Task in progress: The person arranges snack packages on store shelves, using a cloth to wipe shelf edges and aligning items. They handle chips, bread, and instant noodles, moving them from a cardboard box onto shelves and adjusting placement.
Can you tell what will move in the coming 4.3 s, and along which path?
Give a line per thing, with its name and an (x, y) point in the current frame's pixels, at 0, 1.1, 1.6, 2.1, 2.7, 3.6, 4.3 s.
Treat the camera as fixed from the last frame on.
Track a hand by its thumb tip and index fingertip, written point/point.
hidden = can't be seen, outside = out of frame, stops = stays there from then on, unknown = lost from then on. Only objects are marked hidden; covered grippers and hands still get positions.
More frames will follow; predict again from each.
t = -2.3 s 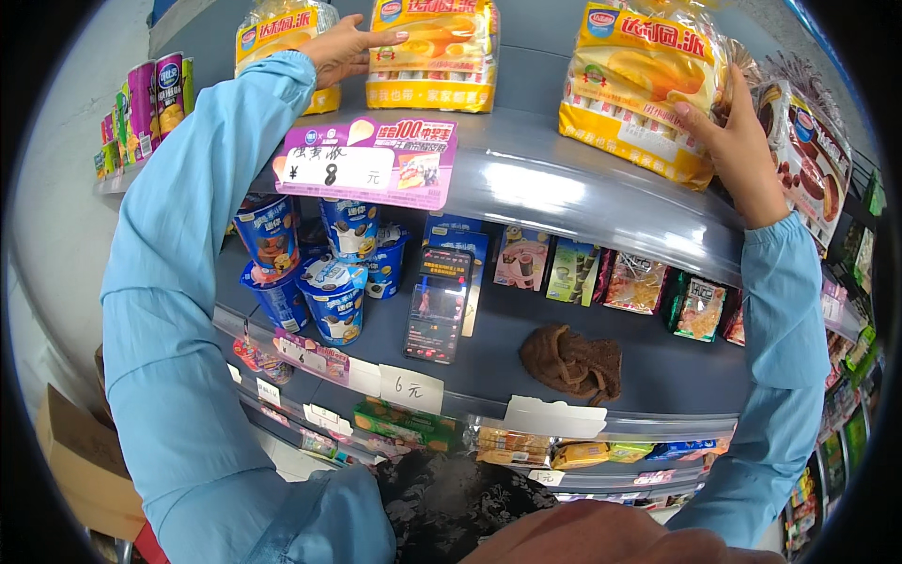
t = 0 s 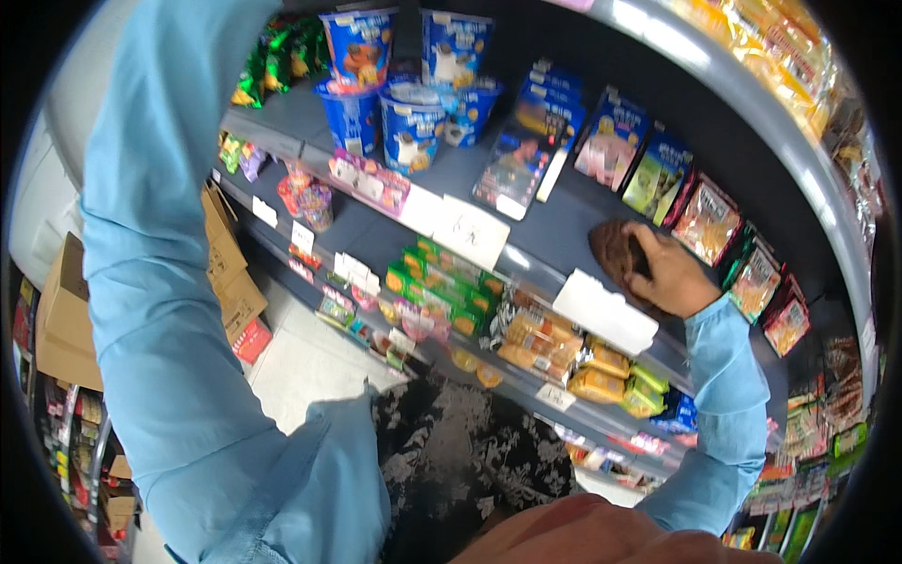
brown cloth: (623, 257) (720, 94) outside outside outside outside (661, 20)
right hand: (630, 280)/(626, 229) (760, 123)/(785, 66) (469, 8)/outside outside outside outside (657, 19)/(670, 21)

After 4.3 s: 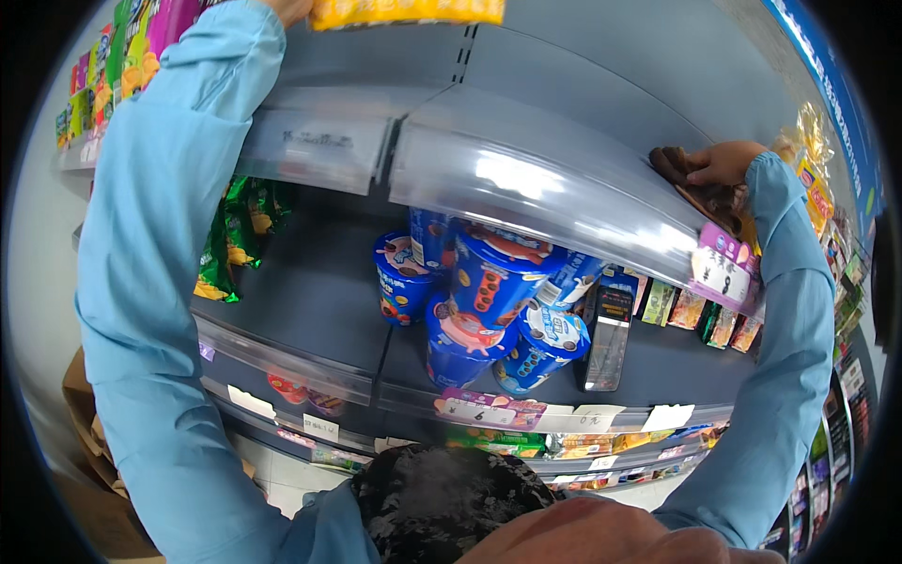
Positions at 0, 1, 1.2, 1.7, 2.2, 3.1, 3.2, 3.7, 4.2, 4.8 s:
brown cloth: (693, 183) (438, 75) (440, 80) (647, 159) (676, 180) (626, 134) (592, 112) (461, 73) (643, 149) (671, 164)
yellow snack cake bag: (409, 8) (380, 14) (372, 14) outside outside (405, 17) (397, 13) (407, 13) (424, 13) (542, 26)
right hand: (691, 183)/(688, 169) (447, 74)/(421, 57) (480, 89)/(445, 78) (677, 181)/(662, 172) (692, 176)/(675, 165) (626, 132)/(606, 119) (595, 114)/(569, 98) (476, 79)/(441, 68) (685, 186)/(656, 166) (694, 181)/(687, 179)

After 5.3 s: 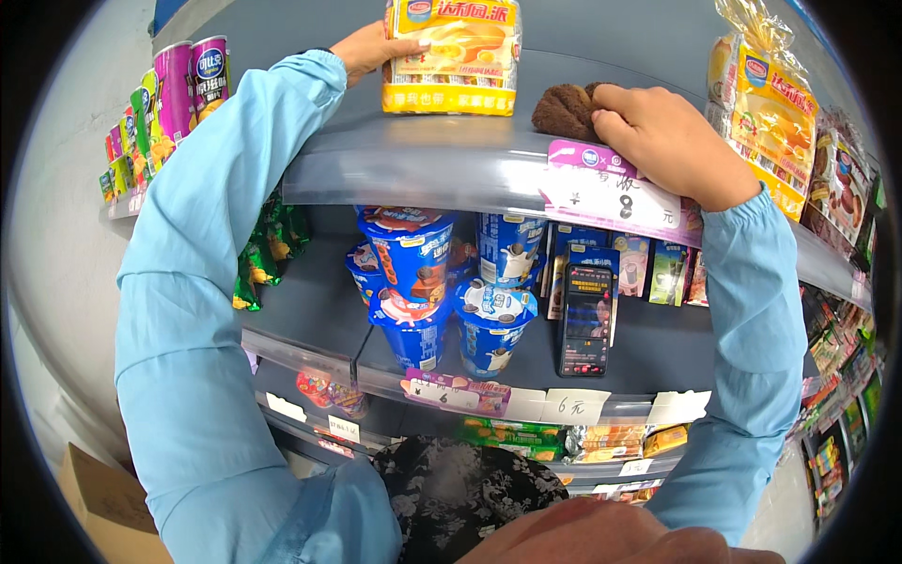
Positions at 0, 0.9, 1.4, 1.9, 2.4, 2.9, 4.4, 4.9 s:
brown cloth: (571, 113) hidden hidden hidden (648, 145) stops
yellow snack cake bag: (451, 54) (741, 162) (741, 162) (741, 162) (741, 162) (741, 162) (741, 162) hidden
yellow snack cake bag: (764, 120) (764, 120) (764, 120) (764, 120) (764, 120) (757, 121) (438, 10) (435, 56)
left hand: (428, 47)/(422, 39) (422, 68)/outside unknown
right hand: (604, 115)/(608, 122) (609, 106)/(611, 99) unknown

